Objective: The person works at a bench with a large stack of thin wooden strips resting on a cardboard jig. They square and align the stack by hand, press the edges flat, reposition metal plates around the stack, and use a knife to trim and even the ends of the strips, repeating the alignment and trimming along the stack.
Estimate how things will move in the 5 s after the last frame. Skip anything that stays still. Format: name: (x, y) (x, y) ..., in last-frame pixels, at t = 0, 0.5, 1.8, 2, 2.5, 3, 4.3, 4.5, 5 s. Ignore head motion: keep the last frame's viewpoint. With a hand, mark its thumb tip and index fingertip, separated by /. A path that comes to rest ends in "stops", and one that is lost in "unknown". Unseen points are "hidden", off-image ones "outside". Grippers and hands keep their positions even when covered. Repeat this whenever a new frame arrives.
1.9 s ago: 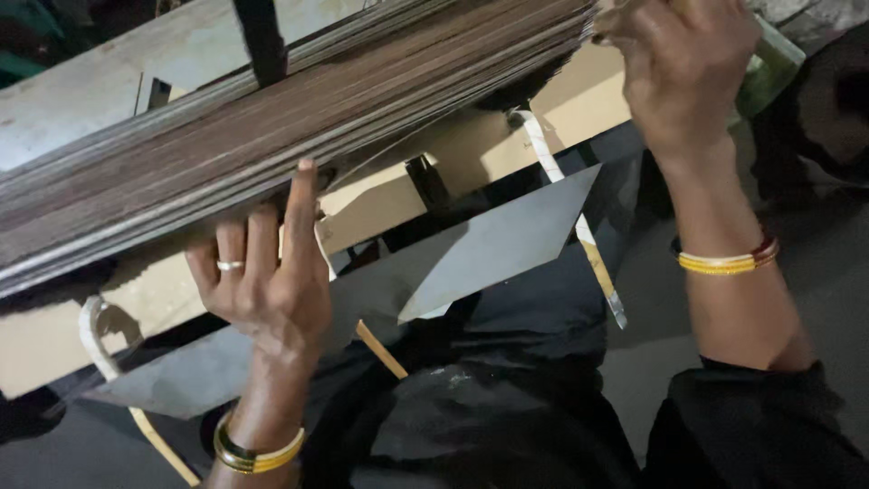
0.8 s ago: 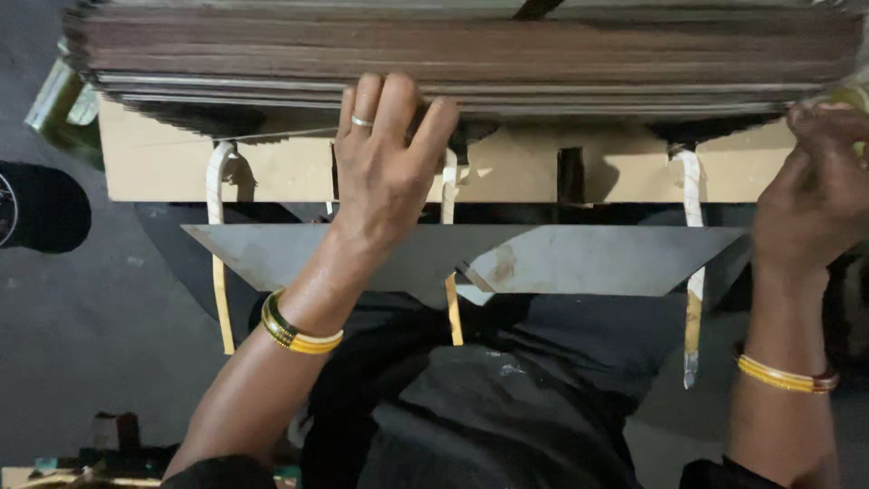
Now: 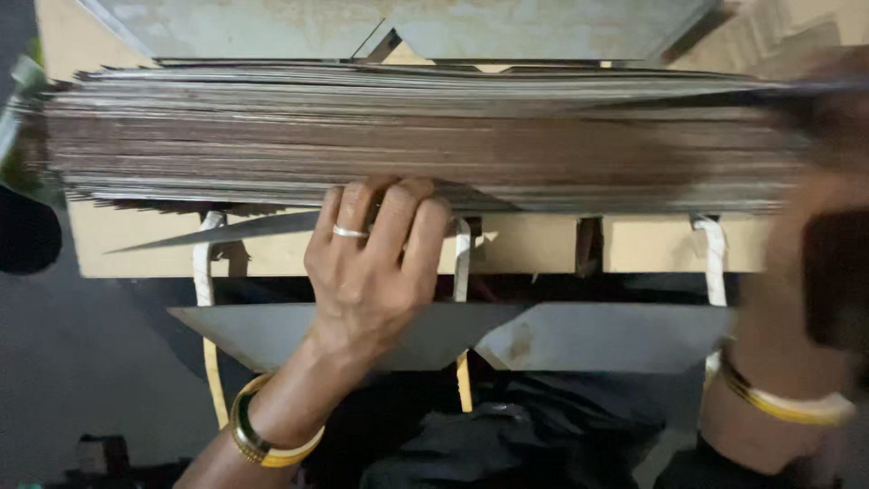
knife with tape-wrapped handle: (760, 95) (652, 303) (693, 166) stops
thin notched metal sheet: (468, 213) (477, 218) (480, 180) (482, 190) (474, 184) hidden hidden hidden hidden
thin notched metal sheet: (468, 329) (468, 329) (468, 329) (468, 329) (468, 329) (459, 318) (411, 302) (381, 236) (369, 227)
left hand: (439, 212)/(432, 202) (442, 220)/(431, 217) (266, 183)/(263, 186) (269, 196)/(266, 206) (244, 191)/(250, 200) (438, 355)/(424, 274) (218, 276)/(228, 267) (109, 206)/(97, 212) (79, 165)/(62, 171)
right hand: (775, 182)/(848, 128) (676, 312)/(637, 282) (763, 188)/(757, 179) (745, 200)/(732, 205) (728, 205)/(712, 215) (493, 347)/(517, 270) (540, 316)/(548, 301) (522, 262)/(527, 252) (521, 244)/(522, 231)

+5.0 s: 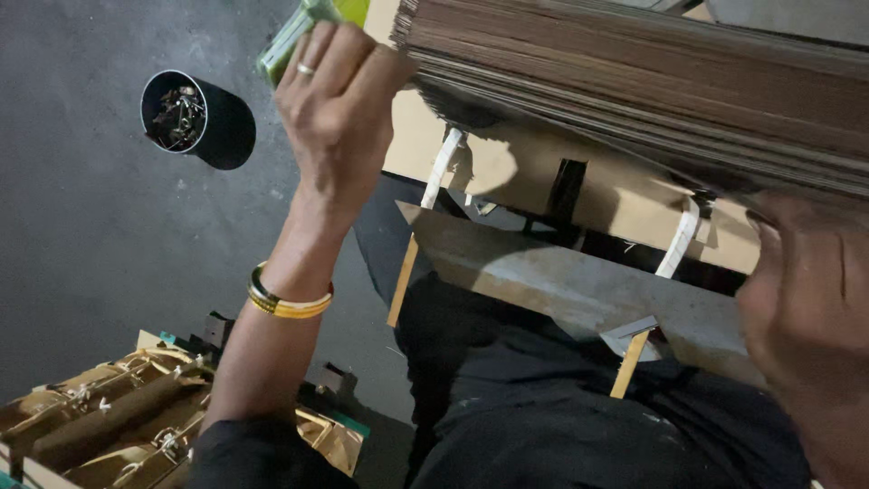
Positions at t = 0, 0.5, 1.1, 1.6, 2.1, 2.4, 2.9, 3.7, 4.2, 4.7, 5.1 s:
thin notched metal sheet: (652, 166) (670, 164) (702, 167) (719, 173) (714, 168) (706, 168) (707, 173) hidden hidden hidden hidden
rust-stained notched metal sheet: (638, 299) (638, 299) (638, 299) (638, 299) (638, 299) (638, 299) (638, 299) (649, 292) (657, 297) (666, 300) (780, 219)
left hand: (406, 59)/(401, 59) (409, 76)/(411, 79) (444, 61)/(424, 84) (656, 154)/(677, 146) (498, 96)/(494, 94) (480, 97)/(494, 110) (504, 112)/(509, 125) (628, 325)/(637, 254) (616, 323)/(636, 266) (623, 297)/(634, 273) (719, 211)/(732, 201)
right hand: (771, 239)/(777, 226) (785, 223)/(805, 211) (796, 196)/(850, 206) (829, 183)/(835, 207) outside outside outside (664, 350)/(724, 278) (684, 346)/(751, 297) outside outside

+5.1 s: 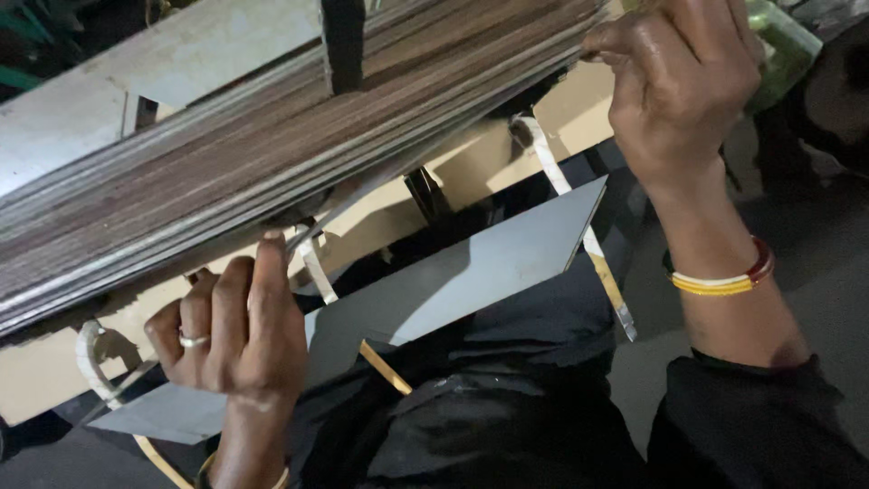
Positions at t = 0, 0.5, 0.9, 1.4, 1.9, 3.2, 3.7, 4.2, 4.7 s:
rust-stained notched metal sheet: (360, 193) (322, 198) (313, 188) (300, 193) (282, 206) hidden hidden hidden hidden
thin notched metal sheet: (367, 315) (367, 315) (367, 315) (367, 315) (367, 315) (364, 312) (218, 256) (225, 231) (274, 216)
left hand: (276, 246)/(274, 234) (254, 229)/(247, 227) (261, 217)/(253, 220) (126, 271)/(109, 284) (128, 278)/(106, 277) (263, 355)/(261, 335) outside outside (213, 240)/(199, 248)
right hand: (600, 24)/(604, 34) (605, 54)/(619, 60) (620, 44)/(611, 43) (594, 55)/(584, 54) (539, 100)/(527, 104) (457, 284)/(468, 266) (378, 228)/(378, 218) (384, 171)/(386, 163) (378, 144)/(391, 182)

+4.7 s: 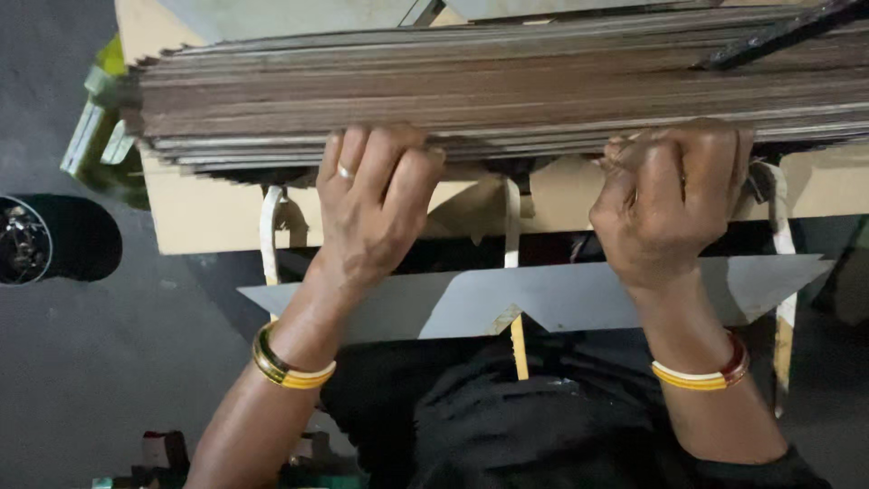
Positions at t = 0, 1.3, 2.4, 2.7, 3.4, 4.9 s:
thin notched metal sheet: (509, 162) (499, 145) hidden hidden hidden hidden
thin notched metal sheet: (519, 291) (519, 291) (516, 282) (533, 283) (532, 294) (536, 157)
left hand: (429, 160)/(427, 163) (276, 143)/(268, 150) (501, 323)/(480, 248) (502, 330)/(494, 248) (462, 293)/(472, 277) (478, 164)/(484, 160)
right hand: (636, 133)/(635, 174) (681, 147)/(669, 153) (549, 316)/(558, 238) (570, 317)/(582, 243) (835, 273)/(815, 266) outside

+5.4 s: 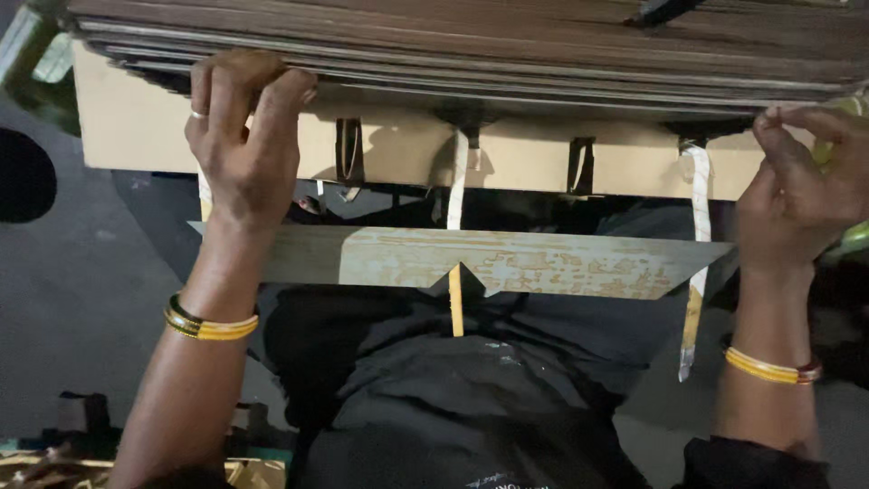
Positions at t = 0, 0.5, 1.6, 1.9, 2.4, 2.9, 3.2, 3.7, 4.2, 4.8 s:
thin notched metal sheet: (482, 109) (464, 109) hidden hidden hidden hidden hidden hidden hidden hidden
bunch of notched metal sheets: hidden hidden outside outside outside outside outside outside outside (497, 302)
left hand: (304, 92)/(303, 84) (321, 107)/(333, 94) (403, 230)/(399, 157) outside outside outside outside outside outside (397, 346)/(418, 278)
right hand: (775, 146)/(753, 130) (681, 166)/(689, 127) (586, 226)/(622, 119) outside outside outside outside outside outside (601, 350)/(609, 263)

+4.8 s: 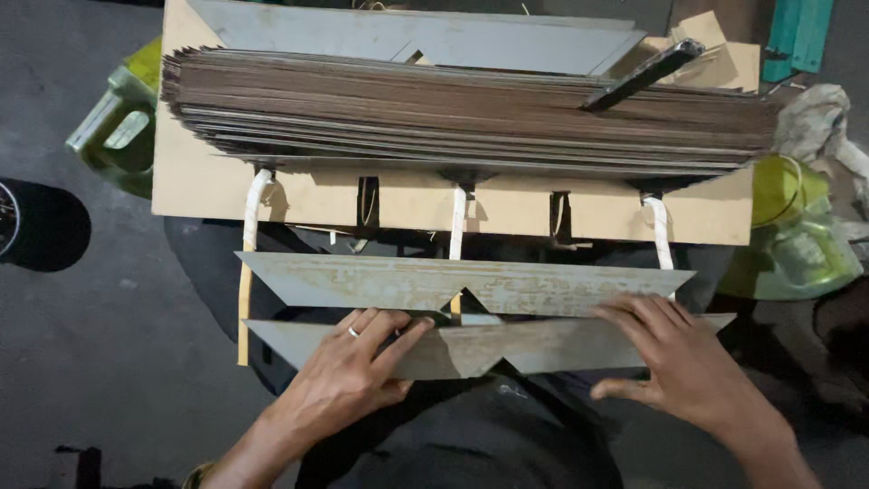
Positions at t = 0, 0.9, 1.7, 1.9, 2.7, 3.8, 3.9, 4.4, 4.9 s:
rust-speckled notched metal sheet: (464, 278) (508, 268) (477, 306) (479, 305) (471, 289) (475, 290) stops
bunch of notched metal sheets: (496, 344) (488, 314) hidden hidden hidden hidden hidden hidden hidden
left hand: (403, 388)/(424, 321) (411, 341)/(409, 287) (418, 342)/(431, 272) (419, 341)/(429, 266) (447, 343)/(433, 256) (458, 325)/(445, 263) (458, 329)/(448, 263) (463, 334)/(449, 264) (458, 339)/(450, 271)
right hand: (596, 393)/(597, 308) (594, 264)/(589, 254) (526, 361)/(542, 291) (532, 355)/(545, 288) (494, 329)/(513, 265) (499, 323)/(511, 270) (500, 320)/(509, 269) (500, 327)/(512, 270) (503, 330)/(512, 275)

